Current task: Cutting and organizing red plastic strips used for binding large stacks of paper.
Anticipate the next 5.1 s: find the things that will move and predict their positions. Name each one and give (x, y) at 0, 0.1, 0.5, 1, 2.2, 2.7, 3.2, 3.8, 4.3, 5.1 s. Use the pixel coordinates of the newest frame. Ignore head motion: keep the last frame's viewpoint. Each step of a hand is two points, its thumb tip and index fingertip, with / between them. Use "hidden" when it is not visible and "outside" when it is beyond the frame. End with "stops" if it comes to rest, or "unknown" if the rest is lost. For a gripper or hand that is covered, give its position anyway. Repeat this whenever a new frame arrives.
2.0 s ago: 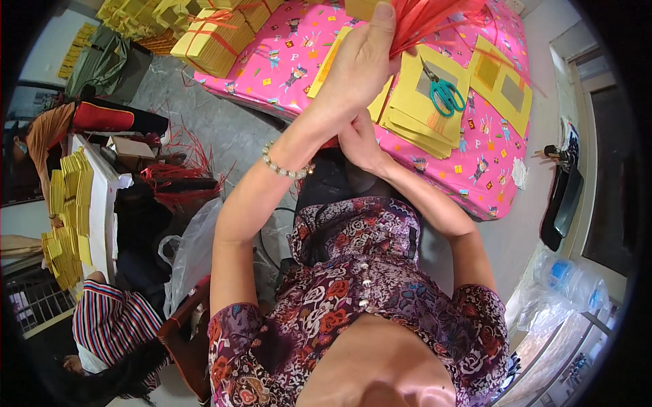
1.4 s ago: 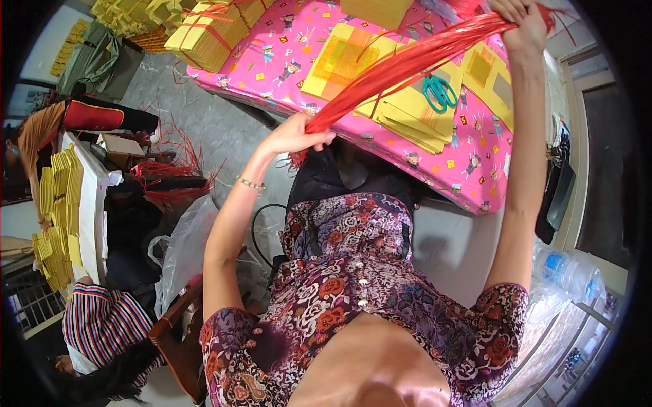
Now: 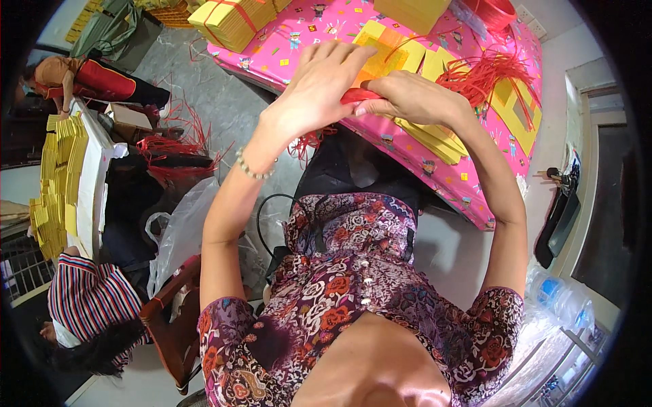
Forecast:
bundle of long red plastic strips: (433, 94) (436, 87) (397, 109) (393, 106) (456, 199) (459, 206) (458, 206) (455, 206) (453, 208) (446, 208)
teal-handled scissors: (462, 94) (462, 94) (462, 94) (462, 94) (465, 92) (520, 117) (493, 111) (481, 107) (490, 105) (522, 115)
left hand: (361, 97)/(367, 56) (355, 102)/(359, 64) (327, 78)/(345, 79) (247, 84)/(251, 84) (353, 105)/(363, 109) (379, 115)/(386, 119) (386, 119)/(390, 123) (387, 118)/(398, 125) (385, 120)/(389, 126) (385, 142)/(390, 150)
right hand: (362, 113)/(378, 99) (370, 102)/(383, 94) (403, 124)/(414, 114) (468, 128)/(473, 125) (458, 107)/(471, 105) (500, 161)/(442, 155) (473, 153)/(416, 146) (469, 147)/(403, 134) (467, 138)/(418, 145) (498, 150)/(436, 175)

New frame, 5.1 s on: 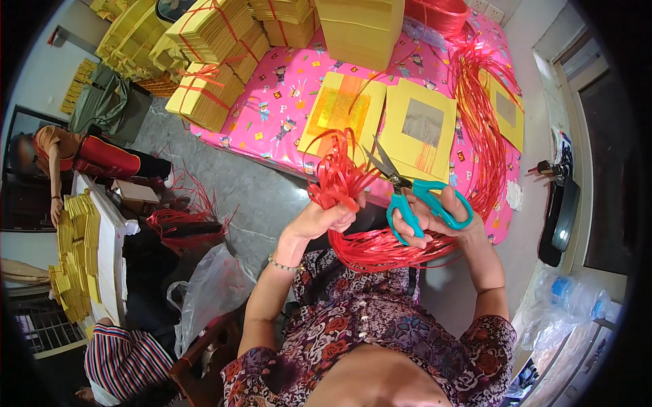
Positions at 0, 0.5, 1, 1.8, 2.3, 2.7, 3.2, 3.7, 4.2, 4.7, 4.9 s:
teal-handled scissors: (413, 193) (413, 187) (425, 189) (419, 183) (418, 180) (435, 168) (404, 215) (402, 203) (417, 213) (407, 205) (409, 209)
left hand: (351, 202)/(361, 205) (361, 225)/(366, 224) (349, 222)/(357, 224) (359, 211)/(362, 218) (374, 194)/(375, 197) (370, 192)/(371, 201) (369, 178)/(370, 190) (373, 181)/(374, 191) (373, 180)/(370, 192) (382, 191)/(382, 196) (379, 192)/(379, 195)
right hand: (455, 186)/(403, 223) (446, 183)/(407, 214) (458, 186)/(414, 208) (450, 183)/(412, 204) (444, 171)/(419, 209) (461, 163)/(422, 187) (422, 226)/(399, 224) (409, 209)/(400, 213) (446, 218)/(407, 234) (427, 208)/(401, 222) (427, 214)/(404, 223)

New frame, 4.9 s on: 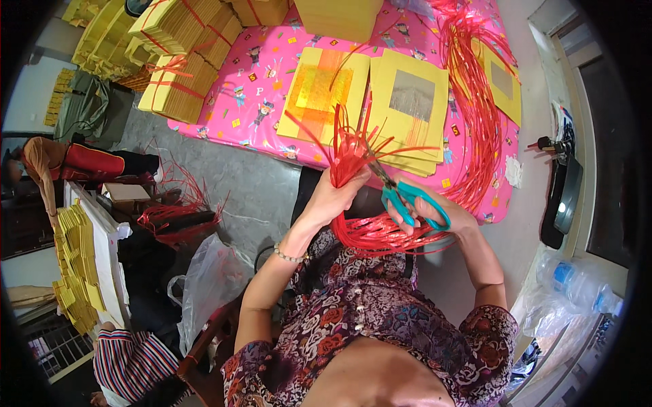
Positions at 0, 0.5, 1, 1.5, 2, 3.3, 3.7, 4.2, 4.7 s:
bundle of long red plastic strips: (407, 236) (403, 232) (402, 232) (398, 233) (402, 235) (403, 236) (390, 235) stops
teal-handled scissors: (400, 193) (402, 192) (405, 196) (409, 196) (409, 194) (403, 194) (410, 203) (412, 194) (412, 197)
left hand: (367, 173)/(368, 176) (366, 184)/(371, 170) (367, 186)/(376, 168) (368, 187)/(374, 178) (357, 173)/(366, 189) (350, 165)/(380, 178) (353, 161)/(375, 174) (362, 175)/(373, 183) (351, 175)/(358, 202)
right hand: (421, 200)/(396, 208) (421, 202)/(394, 206) (414, 209)/(399, 211) (424, 201)/(401, 214) (428, 208)/(403, 211) (410, 200)/(403, 206) (434, 209)/(406, 223) (447, 189)/(415, 224) (437, 195)/(406, 222)

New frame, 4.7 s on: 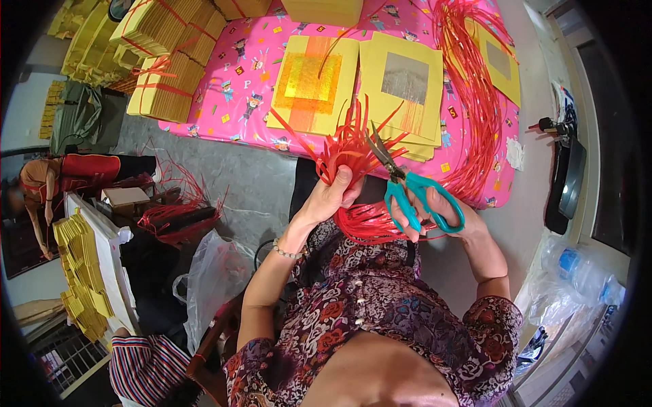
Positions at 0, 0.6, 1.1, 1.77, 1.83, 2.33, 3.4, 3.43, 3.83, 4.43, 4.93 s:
teal-handled scissors: (407, 186) (399, 189) (403, 184) (404, 173) (406, 170) (404, 195) (410, 178) (411, 180) (401, 195) (401, 191) (396, 187)
left hand: (343, 166)/(353, 192) (349, 171)/(355, 192) (359, 177)/(359, 179) (354, 173)/(359, 185) (350, 173)/(366, 181) (336, 169)/(365, 186) (337, 163)/(356, 192) (335, 162)/(355, 192) (346, 158)/(351, 186) (351, 157)/(353, 183) (353, 158)/(353, 183)
right hand: (433, 183)/(403, 212) (425, 191)/(387, 208) (427, 176)/(399, 213) (414, 174)/(399, 191) (415, 171)/(399, 187) (431, 197)/(401, 220) (421, 180)/(403, 192) (425, 186)/(404, 197) (414, 201)/(400, 213) (408, 194)/(398, 206) (406, 185)/(392, 206)

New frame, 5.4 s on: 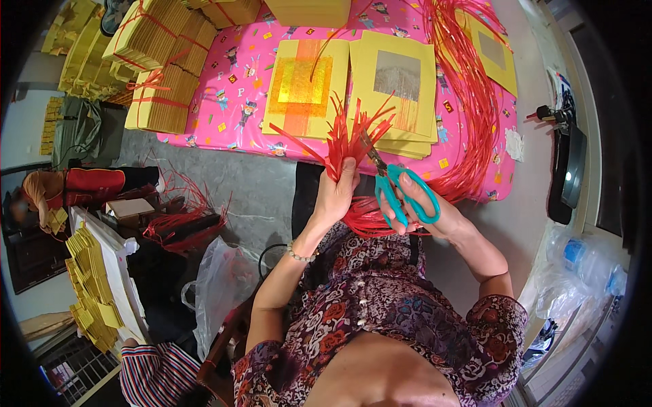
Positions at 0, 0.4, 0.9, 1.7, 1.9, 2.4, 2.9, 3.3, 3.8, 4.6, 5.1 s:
bundle of long red plastic strips: (373, 220) (373, 219) (365, 221) (367, 215) (365, 215) (372, 218) (371, 219) (370, 221) (386, 224) (406, 224) (414, 227)
teal-handled scissors: (393, 180) (392, 178) (380, 199) (383, 195) (380, 195) (376, 187) (373, 186) (372, 187) (377, 179) (395, 187) (380, 179)
left hand: (351, 157)/(354, 177) (359, 158)/(365, 165) (343, 151)/(369, 161) (348, 151)/(361, 157) (348, 149)/(360, 155) (346, 148)/(359, 161) (345, 150)/(357, 159) (347, 149)/(359, 155) (346, 146)/(359, 159) (367, 155)/(372, 167) (360, 151)/(363, 170)
right hand: (404, 172)/(391, 207) (398, 172)/(387, 199) (370, 220)/(392, 193) (373, 216)/(395, 192) (369, 216)/(392, 194) (367, 203)/(387, 189) (365, 200)/(383, 183) (364, 202)/(384, 184) (370, 191)/(385, 182) (398, 198)/(395, 195) (394, 181)/(378, 190)

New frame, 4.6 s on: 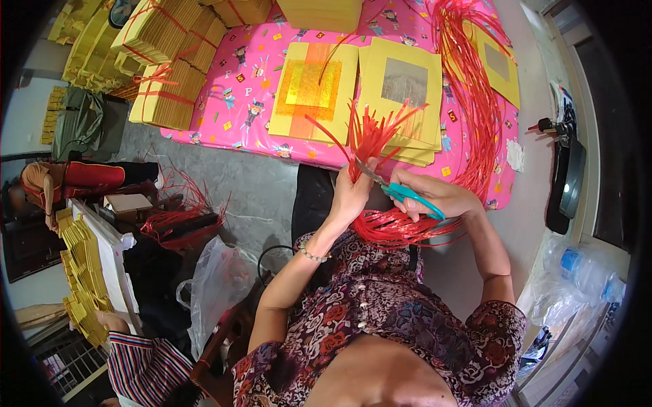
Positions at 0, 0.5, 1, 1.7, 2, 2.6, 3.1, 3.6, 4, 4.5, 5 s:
bundle of long red plastic strips: (407, 230) (415, 233) (418, 233) (436, 227) (451, 243) (530, 206) (487, 206) (391, 220) (462, 154) (468, 141) (517, 140)
teal-handled scissors: (401, 192) (387, 184) (407, 180) (392, 88) (407, 95) stops
left hand: (371, 160)/(376, 173) (365, 156)/(367, 175) (355, 151)/(371, 169) (321, 121)/(343, 136) (311, 52)/(350, 74) (429, 155)/(462, 225) (471, 40)/(474, 47) (450, 111)/(450, 120) (458, 205)/(458, 213) (449, 219)/(450, 225) (467, 246)/(474, 234)
right hand: (402, 204)/(399, 200) (400, 186)/(382, 195) (420, 189)/(397, 181) (390, 103)/(399, 84) (368, 230)/(345, 192) unknown

